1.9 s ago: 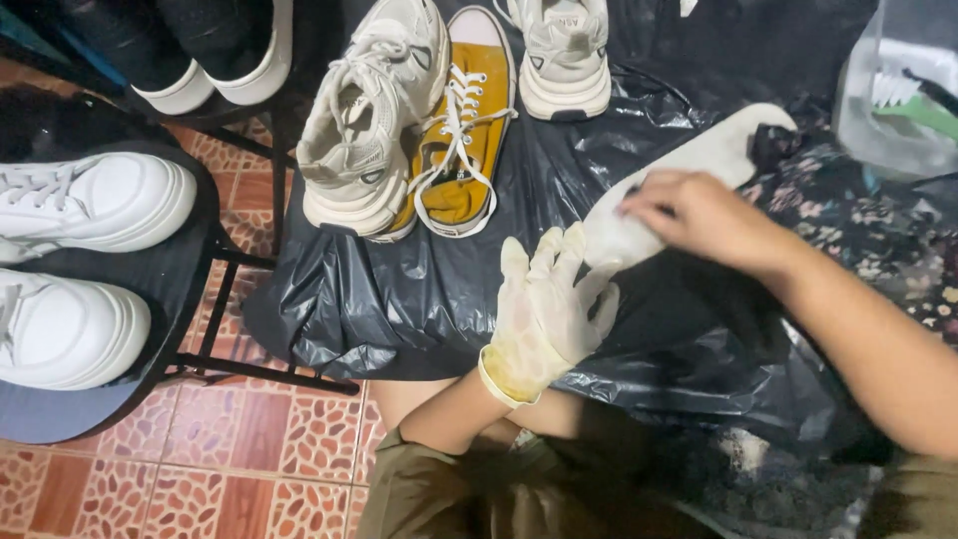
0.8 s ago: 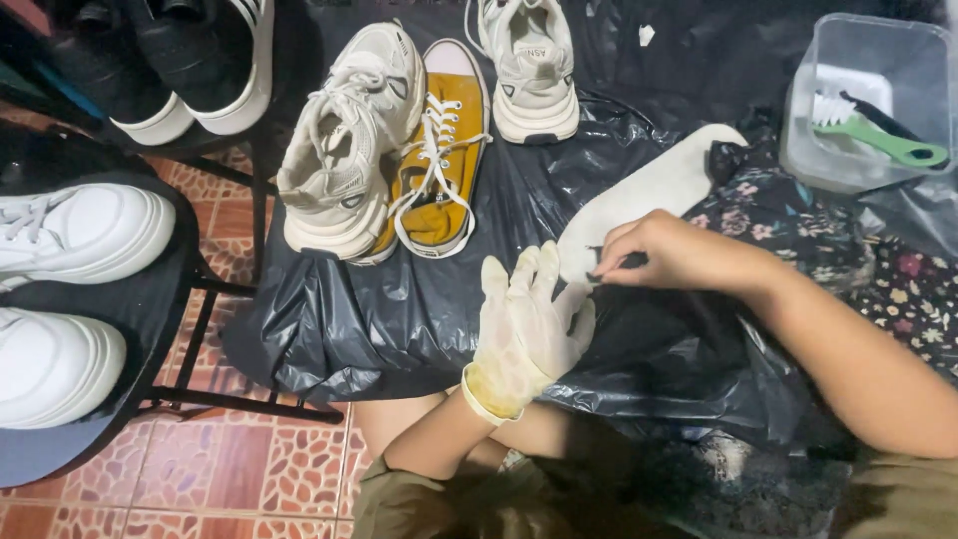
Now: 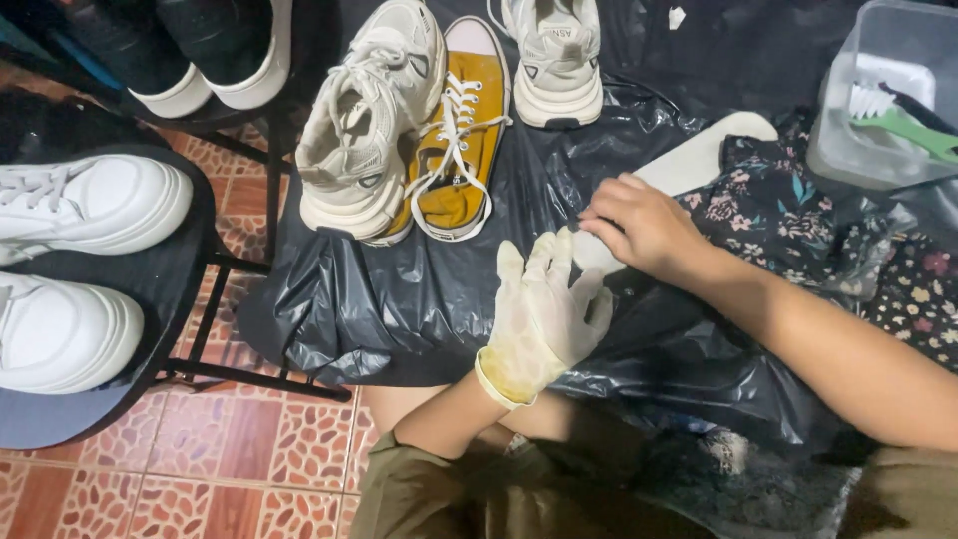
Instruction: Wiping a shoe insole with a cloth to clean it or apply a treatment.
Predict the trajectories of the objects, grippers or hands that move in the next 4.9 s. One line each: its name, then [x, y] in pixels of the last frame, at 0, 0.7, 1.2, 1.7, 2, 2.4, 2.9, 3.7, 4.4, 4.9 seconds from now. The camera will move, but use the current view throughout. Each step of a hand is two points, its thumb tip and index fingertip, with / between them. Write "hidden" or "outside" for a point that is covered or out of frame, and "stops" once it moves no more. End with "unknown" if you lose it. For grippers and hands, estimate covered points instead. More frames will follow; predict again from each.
white shoe insole: [674, 177] [680, 183] [680, 185] [680, 184] [682, 177] [685, 178] [679, 197] [660, 188] [654, 188] [673, 174]
large black cloth with pink and teal flowers: [778, 213] [794, 217] [803, 219] [780, 212] [779, 212] [822, 222] [843, 213] [794, 228] [857, 223] [883, 222]
left hand: [608, 300]/[597, 276] [605, 298]/[595, 281] [606, 296]/[595, 280] [603, 298]/[600, 278] [607, 298]/[600, 283] [610, 305]/[600, 267] [608, 300]/[595, 262] [595, 289]/[610, 253] [598, 284]/[606, 261] [598, 294]/[604, 270]
right hand: [580, 231]/[587, 235] [606, 205]/[617, 207] [619, 188]/[626, 190] [586, 248]/[590, 252] [588, 244]/[593, 248] [640, 228]/[654, 224] [677, 158]/[687, 162] [610, 235]/[613, 238] [706, 183]/[725, 181] [726, 155]/[740, 165]

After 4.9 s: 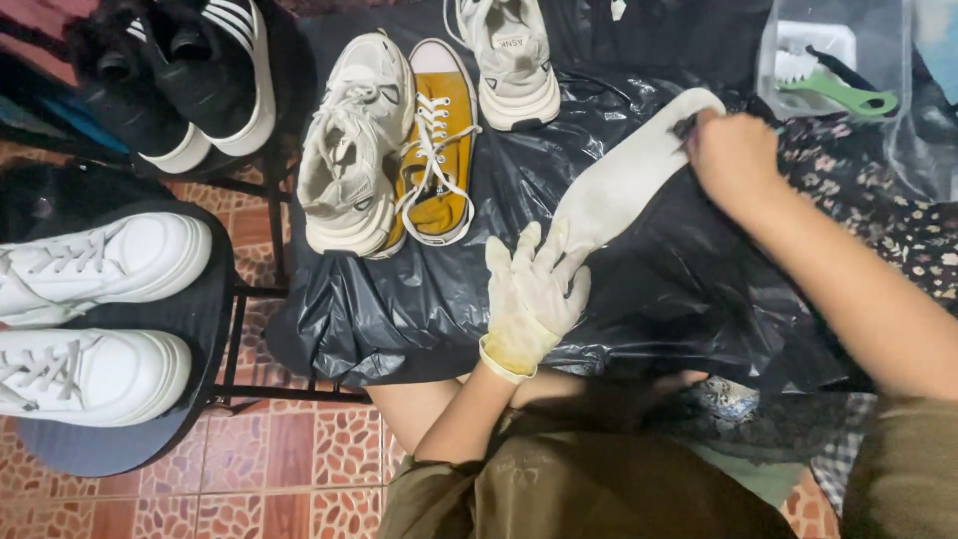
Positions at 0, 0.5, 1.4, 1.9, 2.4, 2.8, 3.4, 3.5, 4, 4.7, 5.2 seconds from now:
white shoe insole: [632, 169] [630, 180] [631, 230] [631, 322] outside stops
large black cloth with pink and teal flowers: [831, 180] [822, 162] [802, 142] [758, 188] [699, 198] [639, 135] [671, 97] [638, 197] [648, 265] [638, 232] [623, 216]
left hand: [587, 280]/[590, 257] [492, 243]/[540, 220] [493, 226]/[542, 207] [579, 278]/[577, 239] [639, 185]/[638, 185] [531, 7]/[536, 23] [373, 100]/[408, 80] [398, 224]/[435, 213] [572, 160]/[608, 127] [610, 76]/[617, 75] [610, 94]/[627, 84]
right hand: [685, 137]/[700, 144] [701, 104]/[709, 100] [707, 79]/[706, 71] [779, 148]/[774, 127] [751, 221]/[749, 140] [687, 263]/[690, 174] [931, 132]/[905, 67] [863, 242]/[836, 188] [600, 409]/[581, 406] [639, 339]/[641, 371] [712, 330]/[713, 347]

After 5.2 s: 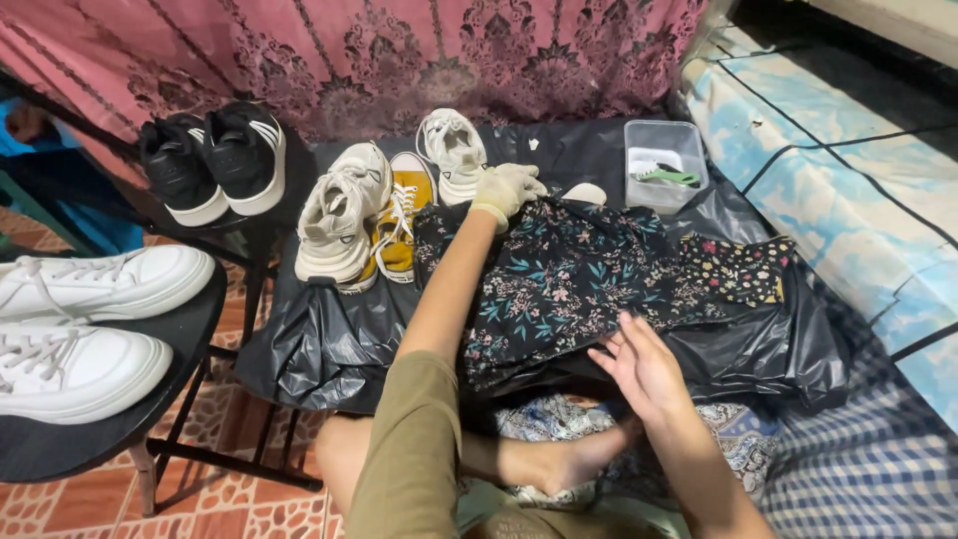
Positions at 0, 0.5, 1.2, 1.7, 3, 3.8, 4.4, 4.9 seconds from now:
large black cloth with pink and teal flowers: [561, 281] [587, 225] [629, 162] [576, 223] [628, 254] [588, 271] [539, 263] [543, 261]
left hand: [542, 194]/[553, 187] [490, 102]/[501, 93] [466, 62]/[466, 57] [468, 171]/[457, 173] [575, 253]/[565, 227] [639, 325]/[612, 274] [608, 364]/[591, 308] [629, 331]/[605, 287]
right hand: [622, 322]/[624, 333] [701, 225]/[736, 212] [858, 100]/[860, 99] [660, 149]/[663, 145] [582, 264]/[578, 237] [676, 289]/[709, 281] [587, 270]/[576, 239] [612, 207]/[602, 195]

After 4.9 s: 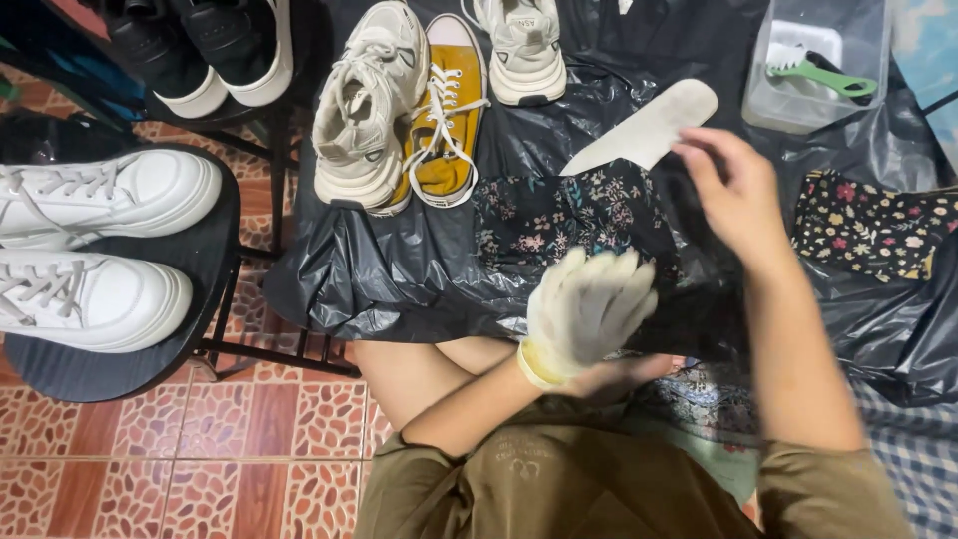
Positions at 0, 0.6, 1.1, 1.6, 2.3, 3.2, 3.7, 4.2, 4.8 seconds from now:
white shoe insole: [635, 139] [635, 139] [635, 139] [635, 139] [635, 139] [635, 139] [636, 123] [642, 120] [633, 130]
large black cloth with pink and teal flowers: [576, 222] [582, 213] [585, 215] [555, 206] [506, 185] [633, 55] outside hidden hidden
small folded floral cloth with yellow edging: [871, 226] [871, 226] [871, 226] [871, 226] [871, 226] [871, 226] [871, 226] [869, 205] [811, 126]
left hand: [671, 329]/[652, 277] [650, 279]/[631, 222] [651, 284]/[621, 221] [606, 274]/[582, 238] [536, 288]/[530, 256] [446, 187]/[504, 157] [498, 182]/[544, 163] [575, 194]/[564, 154] [577, 188]/[545, 167]
right hand: [686, 147]/[675, 127] [648, 166]/[669, 136] [665, 192]/[681, 159] [602, 156]/[623, 133] [517, 193]/[499, 151] [659, 27]/[665, 4] [642, 100]/[629, 71] [804, 227]/[833, 192] [834, 146]/[844, 127]

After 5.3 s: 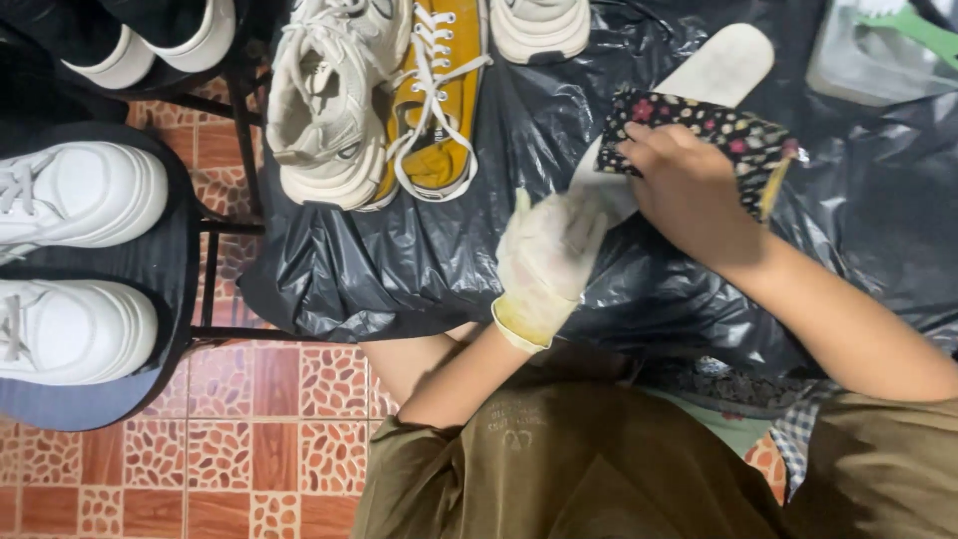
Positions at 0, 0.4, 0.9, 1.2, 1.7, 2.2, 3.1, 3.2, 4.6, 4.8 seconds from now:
white shoe insole: [681, 102] [669, 104] [667, 129] [680, 113] [679, 116] [658, 145] [670, 112] [664, 119] [691, 109] [690, 115]
small folded floral cloth with yellow edging: [700, 147] [695, 150] [712, 129] [674, 160] [680, 173] [710, 127] [657, 165] [657, 177] [713, 179] [735, 186]
left hand: [610, 210]/[579, 200] [617, 246]/[605, 218] [612, 236]/[592, 205] [616, 236]/[595, 224] [615, 230]/[597, 222] [610, 226]/[597, 200] [593, 233]/[560, 172] [588, 224]/[552, 167] [611, 234]/[616, 203] [608, 233]/[616, 199]
right hand: [637, 169]/[628, 152] [674, 183]/[629, 168] [672, 161]/[633, 142] [659, 198]/[612, 186] [641, 203]/[596, 186] [685, 136]/[634, 98] [626, 219]/[582, 192] [624, 235]/[582, 208] [673, 236]/[629, 200] [732, 239]/[670, 206]

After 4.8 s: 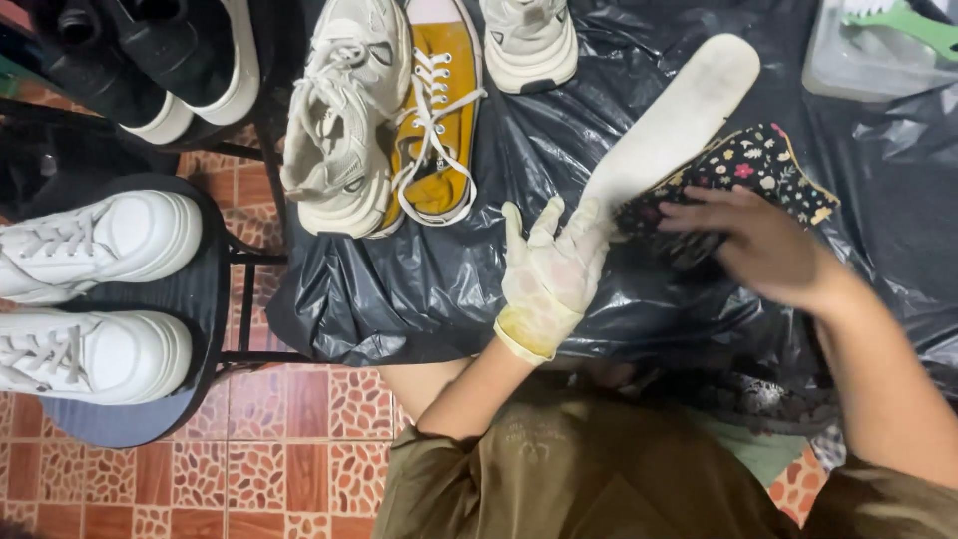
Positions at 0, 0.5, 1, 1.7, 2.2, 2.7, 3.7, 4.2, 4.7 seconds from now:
white shoe insole: [669, 127] [606, 118] [523, 164] [431, 164] [415, 175] [413, 179] [394, 121] [419, 90] [440, 99]
small folded floral cloth with yellow edging: [726, 192] [847, 106] [636, 169] [619, 13] [691, 135] [567, 259] [628, 337] [598, 132] [673, 68]
left hand: [606, 246]/[611, 212] [505, 160]/[517, 161] [421, 189]/[422, 187] [381, 202]/[386, 189] [356, 218]/[360, 197] [337, 233]/[339, 206] [319, 151]/[323, 108] [361, 114]/[369, 75] [366, 124]/[371, 93]
right hand: [733, 245]/[667, 216] [933, 75]/[956, 35] [635, 237]/[567, 222] [642, 34]/outside [671, 184]/[619, 181] [582, 315]/[518, 319] [621, 293]/[609, 307] [547, 193]/[524, 129] [667, 51]/[667, 51]

